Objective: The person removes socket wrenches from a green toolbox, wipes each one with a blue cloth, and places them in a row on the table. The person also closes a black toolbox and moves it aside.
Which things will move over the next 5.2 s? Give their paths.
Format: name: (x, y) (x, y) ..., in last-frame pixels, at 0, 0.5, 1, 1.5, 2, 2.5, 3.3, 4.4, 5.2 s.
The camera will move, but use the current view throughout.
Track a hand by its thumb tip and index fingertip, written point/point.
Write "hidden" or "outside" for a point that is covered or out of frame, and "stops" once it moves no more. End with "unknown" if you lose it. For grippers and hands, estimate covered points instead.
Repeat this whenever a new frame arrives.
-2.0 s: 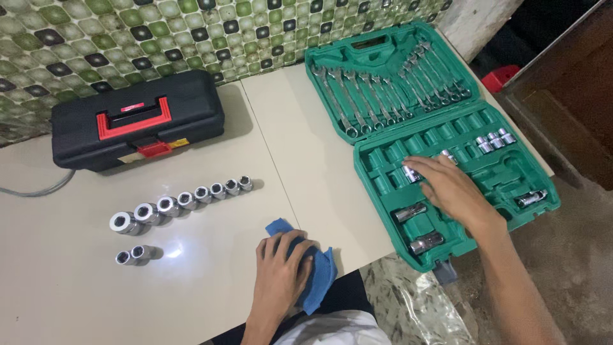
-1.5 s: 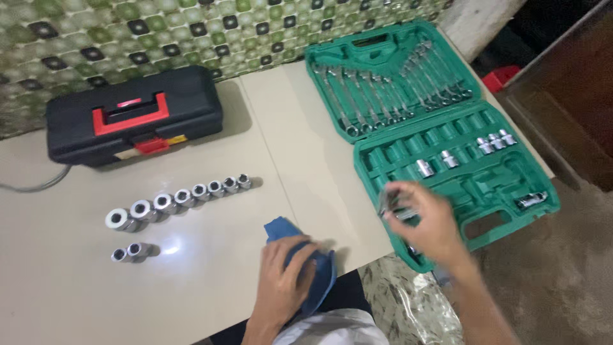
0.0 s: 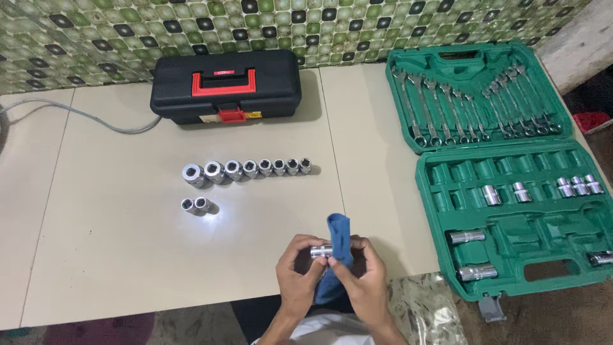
chrome socket: (322, 251) (319, 247) (316, 243) (330, 242) (331, 242) (340, 247) hidden (346, 251) (349, 248)
blue cloth: (338, 253) (332, 256) (360, 255) (353, 249) (371, 251) (347, 248) (353, 253) (356, 260) (357, 250)
left hand: (325, 256)/(320, 244) (328, 257)/(325, 238) (326, 249)/(320, 234) (340, 252)/(335, 236) (343, 251)/(337, 234) (342, 257)/(344, 235) (338, 259)/(347, 242) (342, 269)/(351, 240) (344, 263)/(343, 243)
right hand: (336, 259)/(343, 244) (332, 263)/(337, 249) (371, 240)/(361, 235) (369, 246)/(371, 234) (381, 259)/(382, 249) (345, 262)/(350, 241) (350, 258)/(355, 238) (349, 259)/(351, 247) (356, 250)/(355, 246)

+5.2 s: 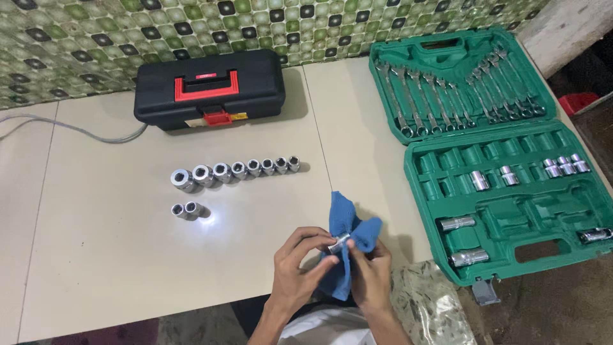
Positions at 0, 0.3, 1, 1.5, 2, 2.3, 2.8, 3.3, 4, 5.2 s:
chrome socket: (338, 243) (338, 240) (338, 244) (323, 239) (310, 235) (307, 236) (301, 241) (304, 250) (244, 215) (199, 208)
left hand: (334, 258)/(332, 238) (331, 253)/(330, 235) (336, 261)/(332, 239) (328, 259)/(333, 238) (304, 238)/(311, 231) (297, 233)/(316, 236) (294, 242)/(308, 236) (306, 253)/(311, 243) (337, 277)/(331, 256) (315, 265)/(312, 236)
right hand: (348, 245)/(347, 241) (341, 250)/(346, 236) (345, 244)/(349, 236) (341, 246)/(345, 235) (370, 232)/(385, 227) (358, 249)/(364, 233) (327, 257)/(327, 243) (314, 268)/(319, 246) (254, 228)/(245, 208) (259, 218)/(255, 204)

